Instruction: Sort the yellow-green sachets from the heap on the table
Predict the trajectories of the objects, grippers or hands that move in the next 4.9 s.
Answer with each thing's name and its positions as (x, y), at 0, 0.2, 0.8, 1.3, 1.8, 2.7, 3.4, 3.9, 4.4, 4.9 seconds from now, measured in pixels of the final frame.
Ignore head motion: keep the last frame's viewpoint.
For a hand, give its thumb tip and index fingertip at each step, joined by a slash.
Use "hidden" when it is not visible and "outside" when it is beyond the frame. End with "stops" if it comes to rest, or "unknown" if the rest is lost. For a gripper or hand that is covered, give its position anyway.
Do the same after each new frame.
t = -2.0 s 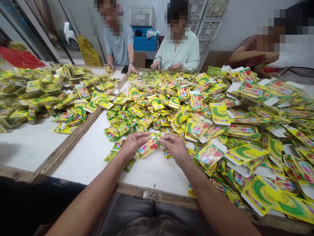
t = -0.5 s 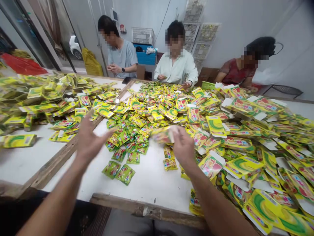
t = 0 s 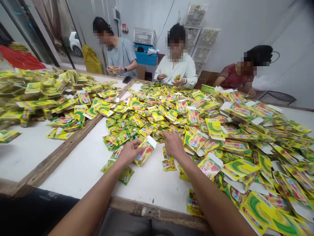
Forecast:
yellow-green carton: (145, 151) (142, 153) (145, 156) (145, 153) (144, 156) (147, 156) (147, 157) (136, 143) hidden hidden
small yellow sachet: hidden (167, 137) (157, 146) hidden hidden hidden hidden hidden hidden hidden
small yellow sachet: hidden hidden hidden hidden hidden hidden hidden (199, 202) (188, 192) (178, 150)
left hand: (149, 146)/(146, 147) (148, 147)/(145, 148) (151, 151)/(149, 150) (148, 148)/(147, 144) (150, 149)/(148, 145) (152, 150)/(152, 144) (152, 147)/(152, 143) (140, 139)/(137, 139) unknown
right hand: (167, 138)/(160, 134) (168, 138)/(166, 130) (159, 148)/(160, 143) (169, 137)/(164, 132) (163, 143)/(164, 144) (160, 145)/(159, 148) (150, 151)/(149, 154) (157, 141)/(154, 139) (187, 192)/(180, 187) (178, 147)/(179, 143)

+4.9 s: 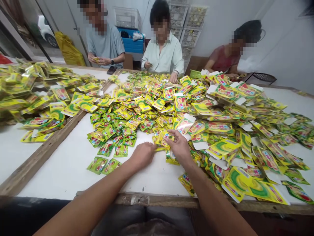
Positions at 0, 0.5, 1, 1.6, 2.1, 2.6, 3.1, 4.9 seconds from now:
small yellow sachet: (163, 138) (160, 141) (150, 146) (159, 150) (170, 141) (194, 132) (171, 138) hidden
small green sachet: hidden (120, 150) (137, 143) (147, 142) (157, 137) hidden hidden hidden
yellow-green carton: hidden hidden hidden hidden hidden (172, 152) (152, 145) (62, 112)
left hand: (153, 153)/(157, 154) (123, 146)/(116, 147) (146, 148)/(140, 143) (156, 143)/(152, 146) (165, 139)/(158, 136) (179, 159)/(167, 148) (154, 146)/(153, 146) (86, 114)/(84, 114)
right hand: (164, 135)/(166, 131) (161, 139)/(162, 135) (149, 144)/(152, 138) (156, 143)/(158, 142) (162, 138)/(163, 139) (184, 127)/(182, 129) (168, 135)/(168, 135) (157, 138)/(157, 135)

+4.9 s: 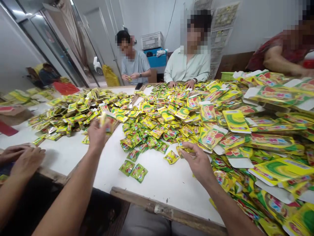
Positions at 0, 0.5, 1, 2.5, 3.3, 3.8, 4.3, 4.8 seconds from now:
small yellow-green sachet: (184, 150) (182, 151) (182, 155) hidden (187, 157) (192, 152) (197, 148) (188, 155)
small green sachet: hidden (148, 148) (175, 158) (168, 154) (176, 155) hidden hidden hidden
yellow-green carton: hidden hidden hidden hidden hidden (218, 134) (178, 140) (173, 161)
left hand: (122, 124)/(120, 124) (147, 146)/(144, 139) (184, 167)/(174, 147) (170, 152)/(164, 151) (181, 155)/(176, 151) (226, 144)/(208, 130) (183, 144)/(180, 140) (178, 157)/(180, 155)
right hand: (181, 149)/(182, 146) (181, 150)/(182, 148) (180, 156)/(179, 148) unknown

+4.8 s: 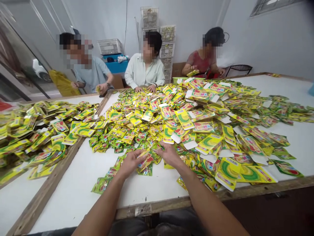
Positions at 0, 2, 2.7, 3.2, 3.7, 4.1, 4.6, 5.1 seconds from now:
yellow-green carton: (144, 161) (79, 131) hidden hidden hidden hidden hidden hidden
small yellow-green sachet: hidden hidden (109, 148) (108, 169) (126, 152) (144, 149) (144, 149) hidden
left hand: (148, 156)/(150, 153) (90, 139)/(85, 137) (111, 150)/(110, 144) (109, 164)/(107, 161) (128, 142)/(126, 146) (146, 147)/(144, 147) (145, 147)/(143, 148) (133, 144)/(130, 151)
right hand: (154, 149)/(154, 148) (142, 156)/(142, 157) (143, 160)/(142, 156) (121, 164)/(114, 163) (146, 140)/(147, 139) (145, 147)/(145, 144) (145, 146)/(145, 144) (148, 143)/(150, 142)

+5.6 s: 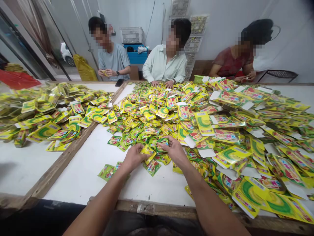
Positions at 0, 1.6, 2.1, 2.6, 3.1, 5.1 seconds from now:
small green sachet: (162, 144) (185, 133) (165, 144) (175, 137) (168, 144) hidden
yellow-green carton: hidden hidden (149, 137) (153, 143) (155, 151) hidden
right hand: (160, 143)/(160, 139) (181, 132)/(181, 128) (161, 145)/(160, 141) (168, 135)/(169, 133) (164, 146)/(163, 141) (169, 135)/(169, 133)

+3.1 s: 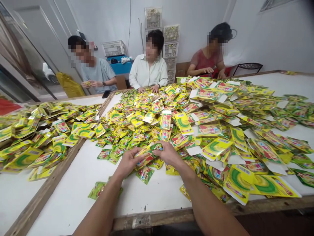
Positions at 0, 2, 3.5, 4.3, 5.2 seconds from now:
small green sachet: hidden hidden (144, 151) (180, 134) (155, 142)
yellow-green carton: hidden hidden hidden (155, 131) (141, 152)
right hand: (152, 151)/(151, 146) (154, 139)/(155, 137) (146, 146)/(148, 149) (178, 129)/(177, 130) (152, 142)/(158, 144)

